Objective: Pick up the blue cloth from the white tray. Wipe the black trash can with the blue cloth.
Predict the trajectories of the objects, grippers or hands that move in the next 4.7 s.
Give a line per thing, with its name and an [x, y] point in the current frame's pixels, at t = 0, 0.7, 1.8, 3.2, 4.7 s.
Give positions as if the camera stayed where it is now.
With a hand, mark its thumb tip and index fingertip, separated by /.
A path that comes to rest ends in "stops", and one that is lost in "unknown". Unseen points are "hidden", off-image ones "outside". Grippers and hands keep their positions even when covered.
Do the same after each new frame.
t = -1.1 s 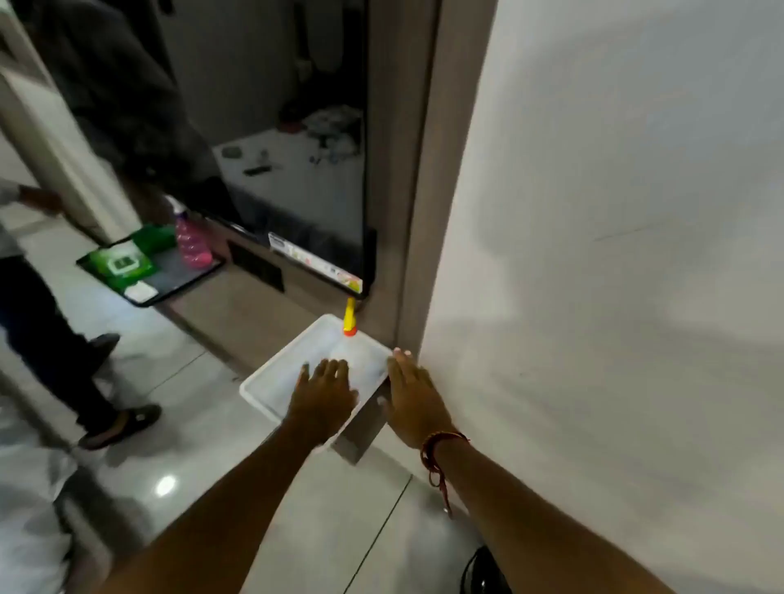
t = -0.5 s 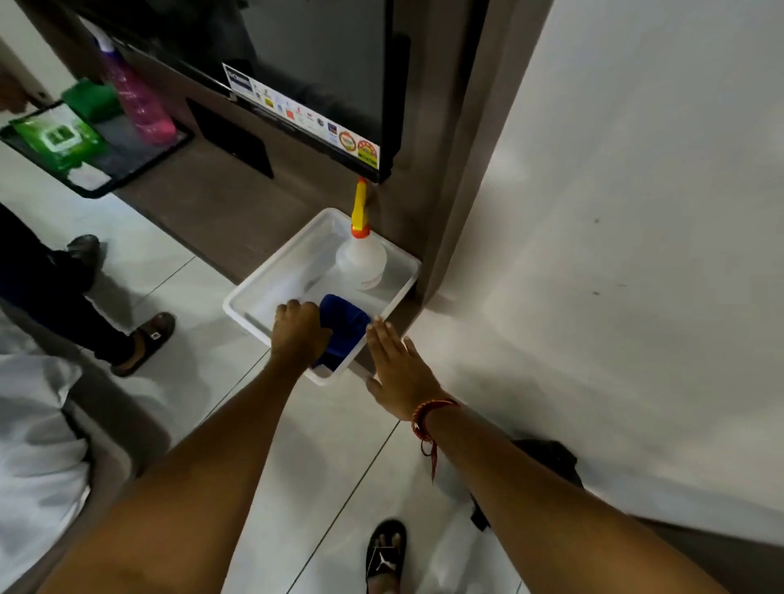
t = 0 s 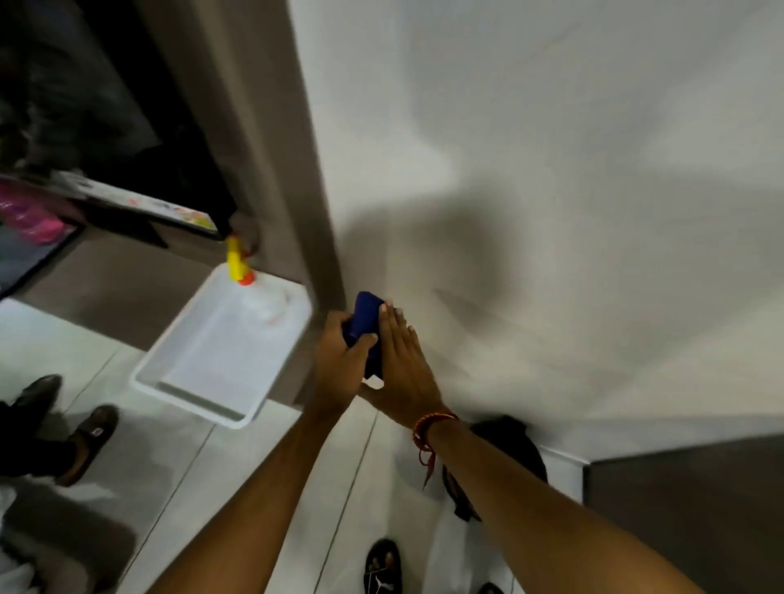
blue cloth: [366, 328] [549, 470] [509, 473] [509, 460] [507, 479]
left hand: [369, 334]/[361, 321] [486, 497]/[463, 446] [485, 508]/[458, 454] [486, 508]/[457, 454] [476, 478]/[465, 441]
right hand: [348, 376]/[383, 309] [547, 478]/[548, 460] [503, 487]/[506, 461] [494, 466]/[507, 446] [525, 463]/[530, 442]

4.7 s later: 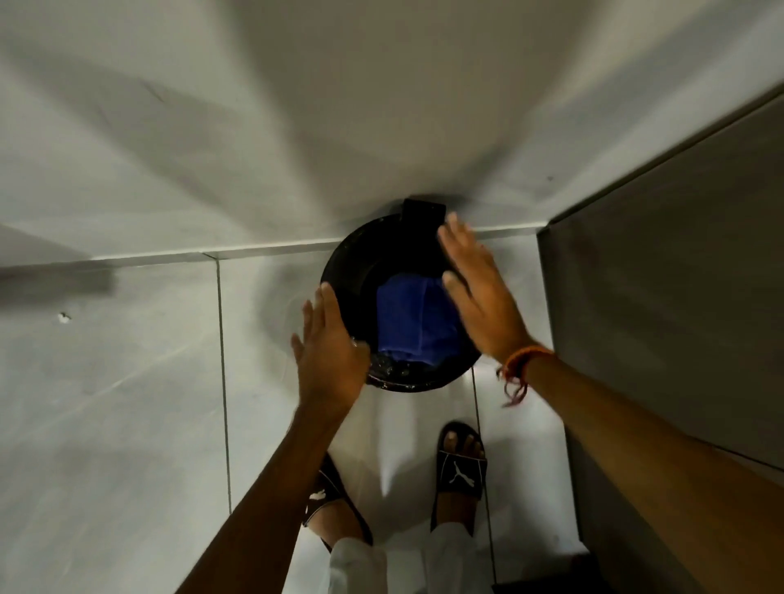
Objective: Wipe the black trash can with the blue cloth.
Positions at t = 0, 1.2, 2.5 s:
blue cloth: [418, 318] [376, 351] [407, 336]
left hand: [367, 337]/[326, 283] [395, 354]/[341, 335] [380, 322]/[333, 298]
right hand: [445, 275]/[444, 231] [424, 266]/[431, 229] [426, 249]/[427, 223]

